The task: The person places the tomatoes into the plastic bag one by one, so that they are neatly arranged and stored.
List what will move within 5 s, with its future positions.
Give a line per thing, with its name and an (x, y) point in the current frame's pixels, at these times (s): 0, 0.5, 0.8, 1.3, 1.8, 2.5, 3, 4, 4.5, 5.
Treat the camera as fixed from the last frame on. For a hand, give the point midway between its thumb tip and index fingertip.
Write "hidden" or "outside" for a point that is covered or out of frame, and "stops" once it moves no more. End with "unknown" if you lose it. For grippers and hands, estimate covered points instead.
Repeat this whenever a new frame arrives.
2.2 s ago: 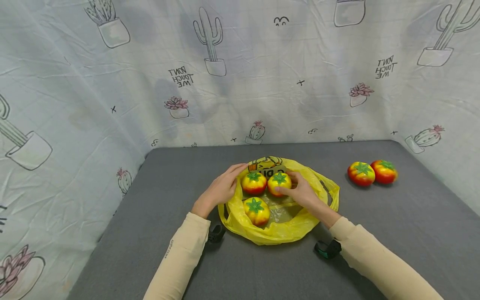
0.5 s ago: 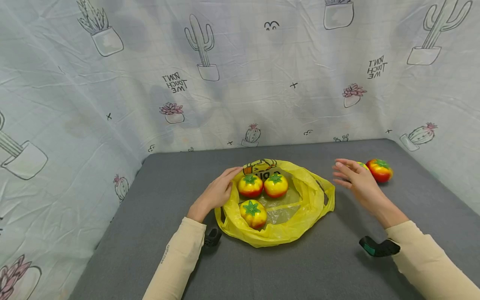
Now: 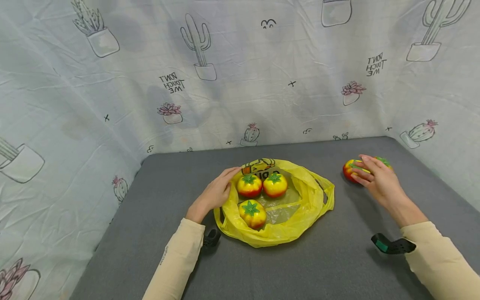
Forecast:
red-yellow tomato: (379, 168) (379, 168) (379, 168) (379, 168) (378, 169) (380, 169) (384, 160) (337, 157) (310, 175) (290, 195)
right hand: (362, 157) (384, 158) (396, 161) (398, 164) (388, 161) (386, 163) (391, 155) (341, 154) (313, 172) (290, 193)

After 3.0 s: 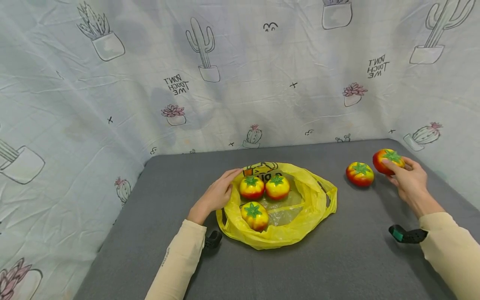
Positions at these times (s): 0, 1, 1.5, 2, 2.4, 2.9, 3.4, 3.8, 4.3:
red-yellow tomato: (388, 162) (340, 159) (313, 176) (292, 196) (282, 210) stops
right hand: (394, 157) (343, 156) (316, 173) (292, 194) (281, 208) (279, 211) (281, 209) (289, 203) (310, 190)

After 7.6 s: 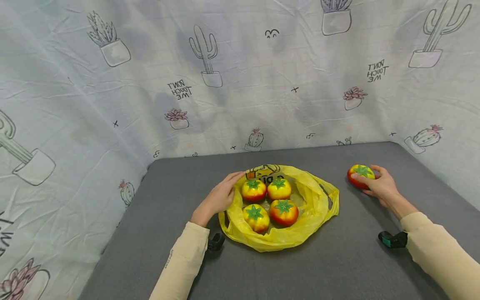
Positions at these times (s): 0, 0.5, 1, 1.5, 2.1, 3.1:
yellow-red tomato: (361, 177) (362, 176) (357, 171) (338, 170) (320, 177) (304, 196)
right hand: (365, 171) (365, 172) (360, 168) (341, 167) (322, 175) (302, 194)

